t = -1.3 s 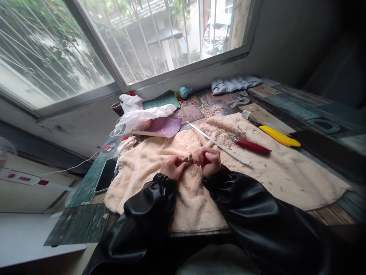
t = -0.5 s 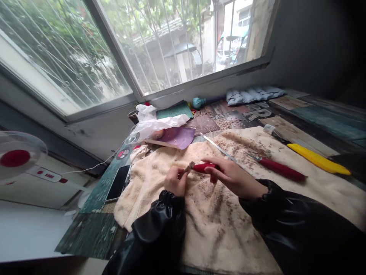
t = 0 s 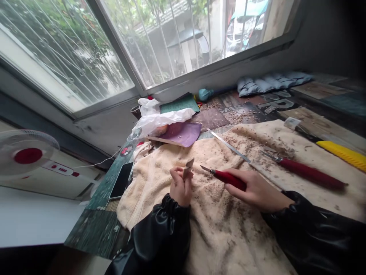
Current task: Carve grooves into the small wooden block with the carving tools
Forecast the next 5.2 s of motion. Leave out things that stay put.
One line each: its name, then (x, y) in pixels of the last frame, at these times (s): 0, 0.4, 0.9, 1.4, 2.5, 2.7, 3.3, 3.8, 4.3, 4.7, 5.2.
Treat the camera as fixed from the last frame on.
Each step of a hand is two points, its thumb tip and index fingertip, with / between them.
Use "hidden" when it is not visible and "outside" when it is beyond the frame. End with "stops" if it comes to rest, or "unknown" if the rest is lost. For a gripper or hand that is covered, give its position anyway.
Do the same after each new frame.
small wooden block: (188, 167) (194, 170) (196, 174) (199, 176) (199, 177) (199, 177) (198, 177) (200, 178) (199, 178) (199, 178) (195, 175)
red-handled carving knife: (226, 178) (226, 183) (230, 185) (229, 185) (227, 185) (225, 185) (225, 184) (228, 186) (227, 186) (224, 187) (225, 189)
left hand: (188, 172)/(183, 171) (196, 178)/(191, 166) (201, 181)/(190, 166) (202, 185)/(194, 169) (203, 186)/(195, 171) (203, 186)/(195, 171) (203, 184)/(195, 172) (204, 187)/(195, 172) (205, 187)/(196, 172) (206, 185)/(197, 171) (199, 181)/(197, 170)
right hand: (225, 185)/(219, 181) (226, 188)/(220, 181) (227, 190)/(221, 185) (225, 190)/(218, 183) (224, 191)/(219, 185) (224, 190)/(218, 184) (223, 189)/(219, 180) (223, 191)/(217, 184) (224, 191)/(219, 186) (222, 192)/(218, 184) (219, 194)/(219, 190)

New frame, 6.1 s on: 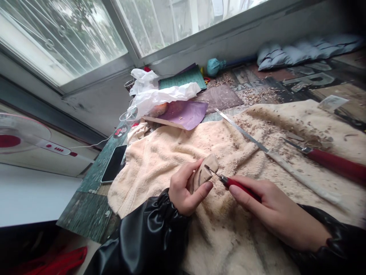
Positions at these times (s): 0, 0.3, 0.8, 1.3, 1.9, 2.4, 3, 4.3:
small wooden block: (205, 171) (205, 172) (205, 169) (199, 166) (204, 171) (202, 173) (205, 172) (200, 162)
left hand: (211, 184)/(205, 163) (213, 182)/(206, 165) (212, 179)/(203, 163) (206, 173)/(201, 162) (210, 183)/(204, 165) (208, 180)/(207, 166) (208, 185)/(208, 164) (200, 171)/(205, 171)
right hand: (229, 188)/(229, 201) (229, 187)/(229, 199) (227, 188)/(222, 185) (227, 185)/(225, 192) (225, 186)/(230, 202) (231, 188)/(248, 207) (229, 186)/(235, 205) (228, 183)/(231, 199)

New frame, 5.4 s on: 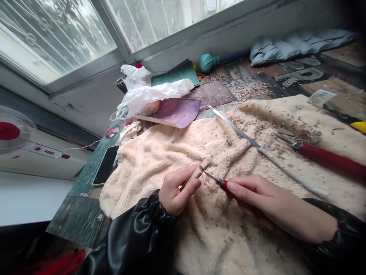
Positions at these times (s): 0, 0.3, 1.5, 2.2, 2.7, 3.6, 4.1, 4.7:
left hand: (199, 182)/(205, 167) (202, 183)/(201, 163) (202, 183)/(198, 159) (205, 187)/(202, 162) (202, 180)/(199, 159) (204, 184)/(199, 161) (204, 183)/(197, 161) (200, 183)/(202, 164)
right hand: (221, 188)/(241, 206) (221, 183)/(233, 204) (224, 187)/(235, 206) (219, 189)/(225, 207) (219, 186)/(223, 201) (221, 186)/(228, 204) stops

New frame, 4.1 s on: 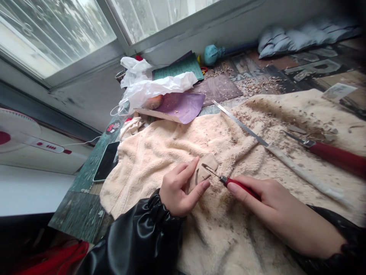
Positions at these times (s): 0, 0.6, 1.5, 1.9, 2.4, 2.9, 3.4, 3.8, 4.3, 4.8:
small wooden block: (205, 170) (201, 169) (192, 169) (194, 171) (213, 176) (219, 179) (210, 171) (211, 170) (210, 172) (211, 174)
red-handled carving knife: (236, 184) (236, 185) (248, 167) (258, 160) (283, 178) (328, 210) (295, 208) (241, 195) (237, 195) (241, 191)
left hand: (207, 183)/(200, 159) (204, 182)/(205, 162) (194, 161)/(201, 176) (197, 165)/(202, 177) (206, 181)/(207, 175) (209, 183)/(209, 178) (204, 171)/(204, 167) (205, 169)/(203, 167) (205, 172)/(203, 172) (207, 174)/(203, 176)
right hand: (226, 186)/(233, 205) (226, 186)/(234, 206) (241, 171)/(235, 161) (258, 165)/(262, 156) unknown

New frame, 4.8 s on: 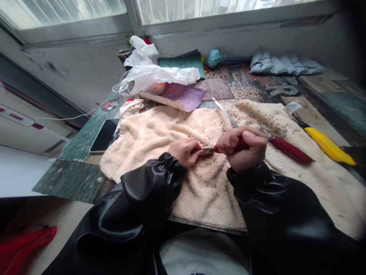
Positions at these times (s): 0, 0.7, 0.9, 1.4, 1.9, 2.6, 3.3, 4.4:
red-handled carving knife: (232, 147) (231, 150) (231, 153) (239, 150) (234, 145) (237, 143) (237, 150) (235, 155)
right hand: (241, 135)/(236, 148) (245, 140)/(233, 153) (245, 147)/(233, 159) (251, 140)/(239, 153) (236, 131)/(230, 150) (241, 126)/(237, 144) (247, 136)/(240, 152) (243, 153)/(232, 165)

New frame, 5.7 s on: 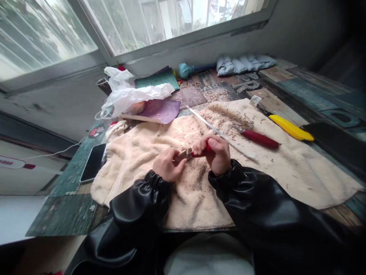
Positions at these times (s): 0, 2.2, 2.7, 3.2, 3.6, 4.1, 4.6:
small wooden block: (184, 155) (179, 153) (177, 152) (177, 152) (177, 152) (178, 153) (175, 151)
red-handled carving knife: (203, 150) (217, 165) (207, 161) (210, 162) (211, 161) (215, 161) (217, 162)
left hand: (183, 159)/(180, 158) (182, 159)/(180, 148) (180, 158)/(177, 147) stops
right hand: (205, 140)/(202, 150) (220, 174)/(214, 150) (209, 169)/(201, 144) (212, 170)/(206, 148) (212, 171)/(203, 147) (214, 171)/(203, 152) (219, 173)/(212, 149)

